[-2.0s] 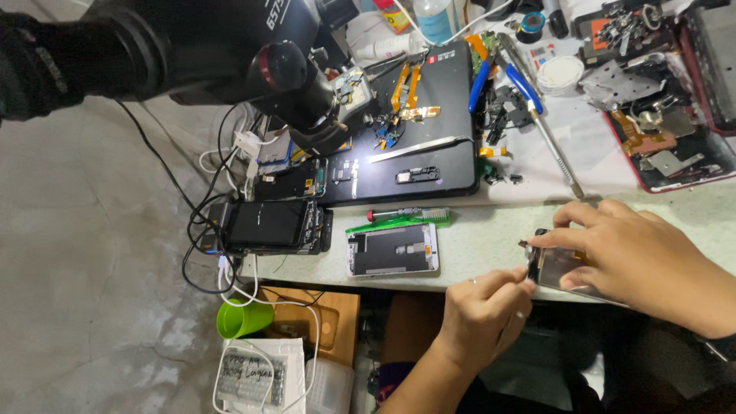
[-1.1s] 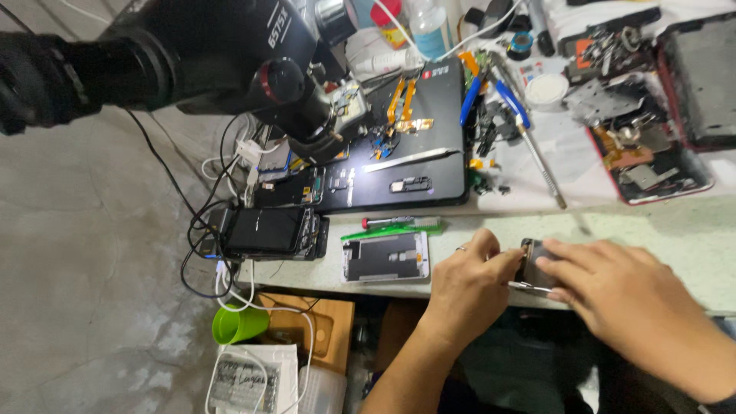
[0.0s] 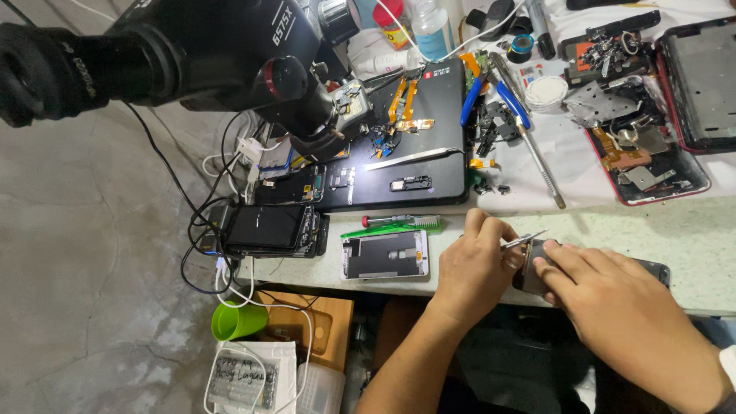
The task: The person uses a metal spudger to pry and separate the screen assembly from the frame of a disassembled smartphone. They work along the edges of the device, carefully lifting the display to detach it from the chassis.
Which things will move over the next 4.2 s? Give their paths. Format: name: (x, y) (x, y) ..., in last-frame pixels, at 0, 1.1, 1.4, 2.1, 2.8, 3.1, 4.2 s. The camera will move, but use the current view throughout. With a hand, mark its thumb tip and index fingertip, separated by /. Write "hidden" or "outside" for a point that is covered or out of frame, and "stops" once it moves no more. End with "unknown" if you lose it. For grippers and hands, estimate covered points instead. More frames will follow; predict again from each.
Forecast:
thin metal spudger: (507, 245) (500, 226) (487, 218) (487, 282) (508, 315) (507, 317) (484, 243)
left hand: (518, 251)/(507, 237) (520, 223)/(507, 218) (510, 212)/(497, 206) (503, 280)/(509, 267) (499, 301)/(515, 287) (502, 298)/(518, 276) (475, 261)/(490, 237)
right hand: (553, 299)/(543, 263) (561, 299)/(537, 273) (564, 298)/(524, 262) (558, 301)/(528, 256) (550, 302)/(541, 257) (557, 301)/(530, 263) (551, 297)/(535, 264)

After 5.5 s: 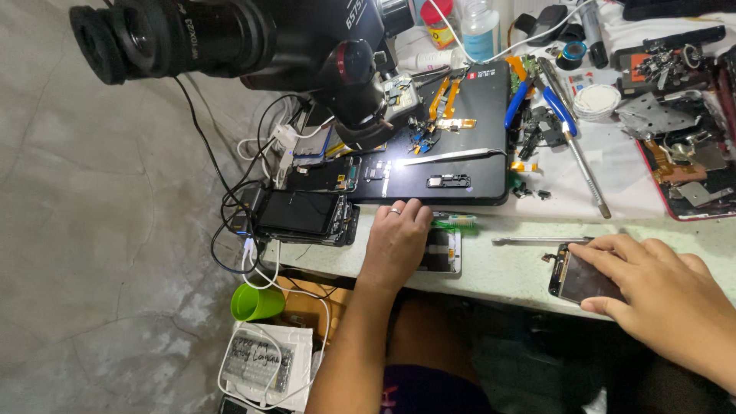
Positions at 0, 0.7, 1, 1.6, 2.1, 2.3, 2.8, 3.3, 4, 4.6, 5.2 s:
thin metal spudger: (545, 241) (545, 241) (545, 241) (545, 241) (545, 241) (545, 241) (545, 241) (545, 241) (545, 241) (545, 241) (535, 228)
green toothbrush: (435, 223) (527, 296) (534, 293) (538, 281) (497, 281) (535, 303) (514, 345) (515, 384) (466, 296) (425, 230) (425, 230)
left hand: (425, 222)/(426, 218) (518, 307)/(527, 295) (510, 304)/(523, 288) (523, 313)/(534, 290) (497, 312)/(506, 283) (525, 342)/(535, 308) (506, 358)/(517, 344) (501, 391)/(519, 375) (458, 310)/(467, 292) (497, 242)/(508, 229) (530, 238)/(529, 228)
right hand: (590, 307)/(580, 249) (589, 309)/(585, 277) (587, 309)/(588, 279) (590, 306)/(594, 282) (586, 307)/(590, 284) (588, 311)/(579, 270) (585, 307)/(585, 270) (586, 308)/(582, 244) (588, 311)/(565, 269) (612, 310)/(569, 269) (586, 311)/(580, 270)

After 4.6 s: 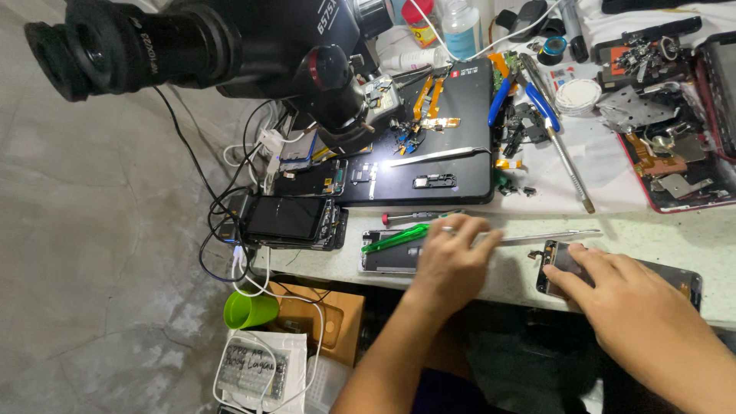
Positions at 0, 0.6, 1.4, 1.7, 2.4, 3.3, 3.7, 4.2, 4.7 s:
thin metal spudger: (543, 237) (520, 227) (509, 300) (513, 308) (517, 310) (514, 301) (529, 310) (536, 303) (516, 297)
left hand: (484, 242)/(494, 228) (516, 237)/(514, 227) (523, 290)/(531, 282) (528, 297)/(534, 284) (534, 296)/(537, 283) (529, 290)/(533, 276) (545, 291)/(541, 283) (548, 288)/(546, 278) (535, 284)/(532, 273)
right hand: (600, 306)/(557, 266) (575, 307)/(568, 267) (596, 311)/(556, 265) (593, 311)/(557, 268) (593, 312)/(557, 268) (591, 305)/(558, 267) (589, 305)/(562, 270) (588, 302)/(566, 271) (595, 302)/(556, 265)

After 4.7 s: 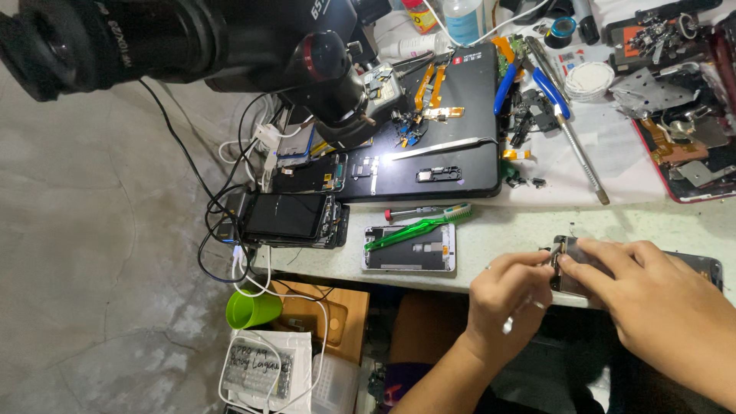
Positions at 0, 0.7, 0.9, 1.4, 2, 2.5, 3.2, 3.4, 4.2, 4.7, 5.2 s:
thin metal spudger: (528, 294) (548, 305) (554, 305) (552, 300) (533, 291) (536, 302) (512, 280) (521, 296) (538, 299) (527, 298) (537, 301)
left hand: (548, 281)/(544, 269) (563, 288)/(560, 272) (567, 285)/(563, 271) (565, 273)/(556, 272) (550, 275)/(550, 264) (554, 282)/(555, 266) (540, 267)/(535, 260) (540, 277)/(538, 275) (553, 269)/(551, 265) (546, 278)/(547, 271) (554, 273)/(552, 265)
right hand: (609, 296)/(568, 259) (617, 298)/(569, 260) (617, 300)/(570, 261) (615, 301)/(571, 261) (618, 305)/(566, 256) (619, 304)/(570, 260) (616, 307)/(569, 263) (625, 310)/(559, 258) (619, 305)/(561, 266) stops

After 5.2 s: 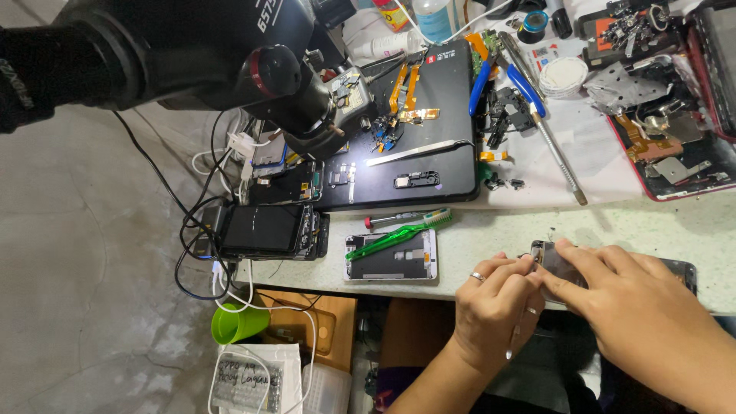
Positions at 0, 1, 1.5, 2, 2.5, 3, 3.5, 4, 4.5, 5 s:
thin metal spudger: (521, 313) (516, 306) (494, 290) (512, 309) (509, 305) (509, 306) (513, 307) (517, 304) (514, 299) (519, 304)
left hand: (537, 282)/(535, 274) (533, 284)/(531, 277) (520, 278)/(515, 269) (530, 287)/(530, 278) (526, 285)/(528, 282) (530, 282)/(528, 281) (530, 284)/(530, 281) (533, 283)/(529, 281) stops
right hand: (605, 310)/(543, 269) (598, 306)/(542, 264) (598, 309)/(542, 266) (601, 310)/(539, 266) (594, 308)/(544, 266) (597, 310)/(540, 264) (595, 310)/(537, 264) (598, 306)/(542, 266) (600, 306)/(543, 266) (590, 305)/(539, 265)

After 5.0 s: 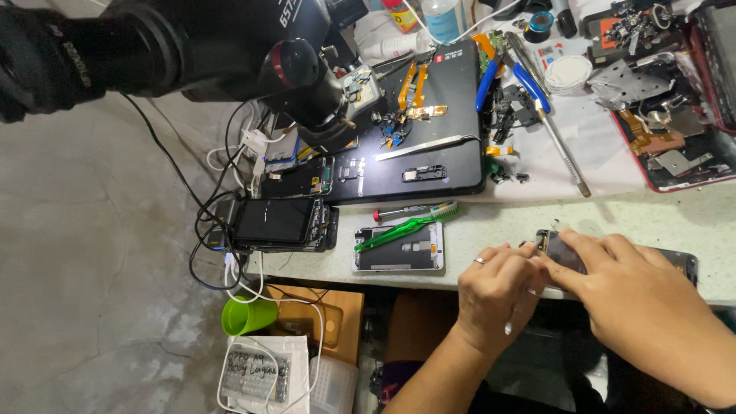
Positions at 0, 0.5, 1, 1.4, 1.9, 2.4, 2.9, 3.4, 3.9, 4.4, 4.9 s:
thin metal spudger: (521, 291) (523, 291) (505, 293) (514, 295) (515, 294) (512, 297) (512, 295) (514, 297) (515, 297) (503, 275) (514, 296)
left hand: (539, 267)/(532, 271) (540, 265)/(535, 262) (524, 271)/(522, 270) (533, 267)/(528, 269) (535, 270)/(526, 274) (535, 266)/(524, 277) (534, 268)/(525, 274) (537, 269)/(528, 275) (538, 270)/(529, 276) (531, 258)/(526, 253) (537, 267)/(533, 269)
right hand: (592, 296)/(542, 257) (598, 297)/(547, 259) (617, 294)/(545, 258) (617, 295)/(548, 260) (618, 298)/(547, 259) (615, 296)/(547, 259) (609, 299)/(547, 261) (608, 297)/(551, 261) (606, 300)/(549, 263) (614, 297)/(547, 258) (613, 295)/(546, 260)

